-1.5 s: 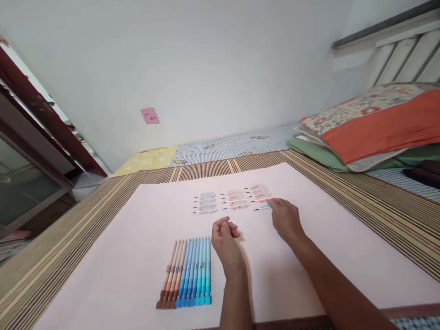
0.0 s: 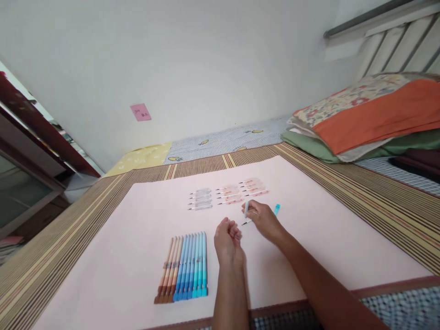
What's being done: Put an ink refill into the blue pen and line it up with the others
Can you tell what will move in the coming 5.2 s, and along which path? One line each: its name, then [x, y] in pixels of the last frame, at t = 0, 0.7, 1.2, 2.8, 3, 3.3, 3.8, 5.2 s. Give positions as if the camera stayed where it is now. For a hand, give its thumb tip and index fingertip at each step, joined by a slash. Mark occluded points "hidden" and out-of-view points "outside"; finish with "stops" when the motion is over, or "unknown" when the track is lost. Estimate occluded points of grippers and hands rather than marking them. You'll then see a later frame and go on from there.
light blue pen front barrel: [246, 210] [227, 218] [222, 221] hidden hidden [234, 235] [235, 234] [226, 228]
left hand: [229, 221]/[227, 218] [234, 211]/[234, 209] [230, 215]/[229, 215] unknown
right hand: [248, 213]/[243, 211] [237, 224]/[232, 228] [256, 211]/[254, 217] [254, 211]/[248, 212] [253, 211]/[248, 213] [253, 213]/[247, 213] [235, 219]/[232, 217] [254, 221]/[250, 224]

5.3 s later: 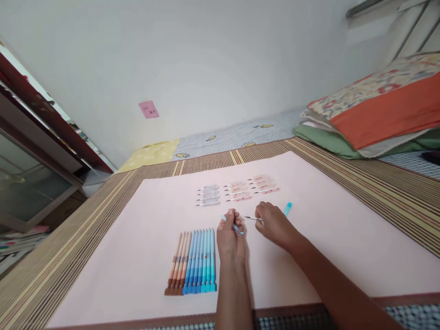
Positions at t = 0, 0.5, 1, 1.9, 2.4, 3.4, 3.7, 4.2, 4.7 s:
light blue pen front barrel: [234, 225] [233, 227] [234, 226] [227, 214] [220, 219] [221, 220] [221, 218] [223, 217] [231, 216]
thin ink refill: [256, 219] [252, 212] [252, 213] [247, 214] [242, 221] [241, 221] [241, 221] [242, 220] [249, 215]
left hand: [233, 208]/[233, 211] [230, 209]/[232, 211] [234, 208]/[233, 211] [234, 205]/[237, 208] [208, 214]/[210, 210] [207, 213]/[212, 209] [208, 213]/[213, 208] [211, 212]/[216, 209] [220, 210]/[225, 210]
right hand: [261, 218]/[258, 220] [255, 214]/[254, 217] [255, 214]/[254, 218] [246, 213]/[243, 213] [248, 223]/[245, 224] [248, 223]/[245, 224] [249, 223]/[246, 225] [250, 222]/[246, 223] [253, 214]/[251, 219]

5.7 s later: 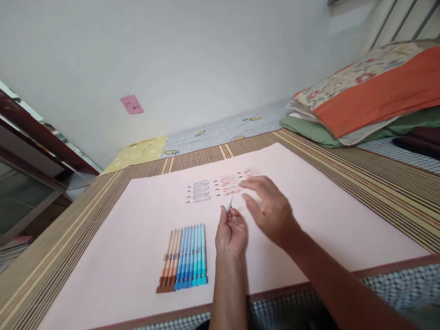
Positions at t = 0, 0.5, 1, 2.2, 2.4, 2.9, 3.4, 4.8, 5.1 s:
light blue pen front barrel: [229, 207] [236, 203] [240, 202] [240, 205] [240, 205] [230, 203] [228, 203] [233, 204] [233, 211]
turquoise pen rear barrel: [274, 200] [275, 200] [267, 182] [259, 188] [264, 186] [246, 202] [221, 219] [232, 224] [235, 224]
thin ink refill: [232, 199] [243, 194] [246, 194] [246, 200] [247, 198] [231, 192] [230, 193] [239, 195] [242, 195]
left hand: [224, 206]/[228, 207] [230, 206]/[231, 206] [235, 207]/[235, 205] [234, 200]/[237, 209] [233, 200]/[238, 209] [223, 205]/[230, 207] [222, 205]/[228, 214] [226, 201]/[234, 209] [231, 201]/[235, 217]
right hand: [246, 196]/[238, 186] [272, 206]/[279, 209] [264, 184]/[264, 184] [255, 194]/[252, 189] [260, 189]/[258, 186] [241, 206]/[244, 203] [225, 222]/[225, 225] [255, 207]/[256, 210] [235, 212]/[235, 217]

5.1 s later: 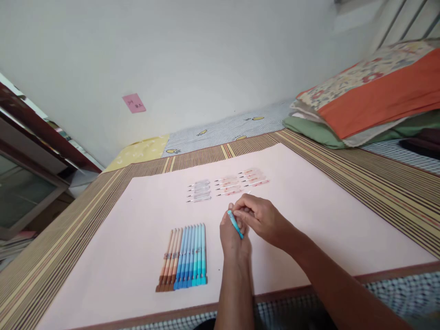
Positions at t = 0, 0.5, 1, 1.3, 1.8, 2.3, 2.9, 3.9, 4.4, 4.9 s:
light blue pen front barrel: [234, 211] hidden hidden hidden [231, 208] [227, 203] [230, 203] [230, 209] [231, 207] [236, 207]
turquoise pen rear barrel: [236, 225] [239, 227] [238, 225] [236, 223] [234, 223] [231, 220] [259, 192] [252, 204] [245, 209] [256, 209]
thin ink refill: [243, 195] [250, 195] [246, 195] [244, 195] [240, 195] [233, 193] [239, 195] [239, 206] hidden hidden
left hand: [232, 201]/[236, 217] [237, 205]/[238, 216] [236, 204]/[236, 218] [236, 204]/[234, 213] [227, 202]/[230, 214] [219, 202]/[225, 213] [225, 200]/[226, 211] [230, 200]/[234, 211] [239, 206]/[236, 201] [237, 203]/[235, 207]
right hand: [236, 212]/[236, 217] [232, 211]/[234, 216] [233, 209]/[234, 215] [233, 211]/[234, 215] [233, 214]/[232, 213] [230, 216]/[231, 218] [255, 193]/[249, 190] [253, 204]/[248, 205] [253, 208]/[257, 218] [254, 209]/[259, 217]

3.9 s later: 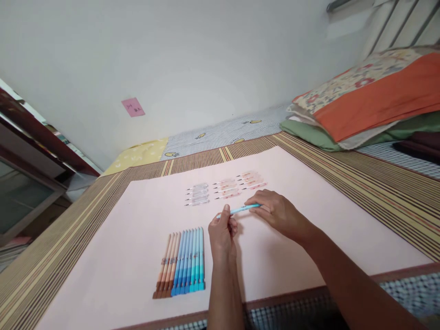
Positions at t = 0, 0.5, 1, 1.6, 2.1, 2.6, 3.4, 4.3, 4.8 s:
turquoise pen rear barrel: [250, 207] [243, 212] [254, 213] [246, 212] [252, 213] [244, 210] [246, 210] [249, 222] [241, 227]
left hand: [228, 203]/[232, 215] [236, 209]/[233, 204] [234, 207]/[232, 211] [234, 208]/[232, 206] [234, 206]/[232, 214] [235, 208]/[235, 205] [225, 205]/[225, 209] [225, 206]/[225, 213] [218, 205]/[218, 214]
right hand: [251, 208]/[246, 208] [251, 212]/[255, 222] [251, 212]/[256, 221] [252, 212]/[260, 223] [247, 215]/[252, 219] [248, 209]/[258, 220] [251, 202]/[246, 201] [258, 230]/[242, 219] [251, 233]/[248, 225]

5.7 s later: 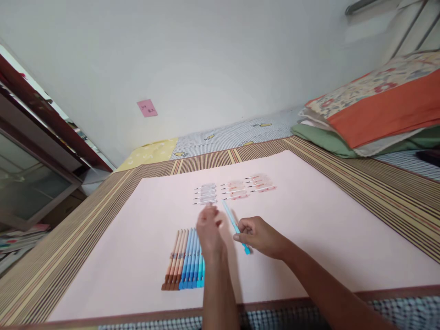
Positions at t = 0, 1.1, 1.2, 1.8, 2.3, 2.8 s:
light blue pen front barrel: [228, 213] [218, 241] [218, 240] [214, 240] stops
turquoise pen rear barrel: [243, 241] [225, 272] [223, 273] [215, 268] stops
left hand: [211, 202]/[213, 206] [147, 229]/[149, 227] [147, 230]/[147, 227] [155, 228]/[155, 225] [160, 226]/[158, 223] [162, 225]/[161, 222]
right hand: [234, 237]/[243, 238] [236, 287]/[228, 283] [231, 287]/[225, 284] [220, 287]/[216, 287] [219, 287]/[215, 288] [225, 265]/[220, 271]

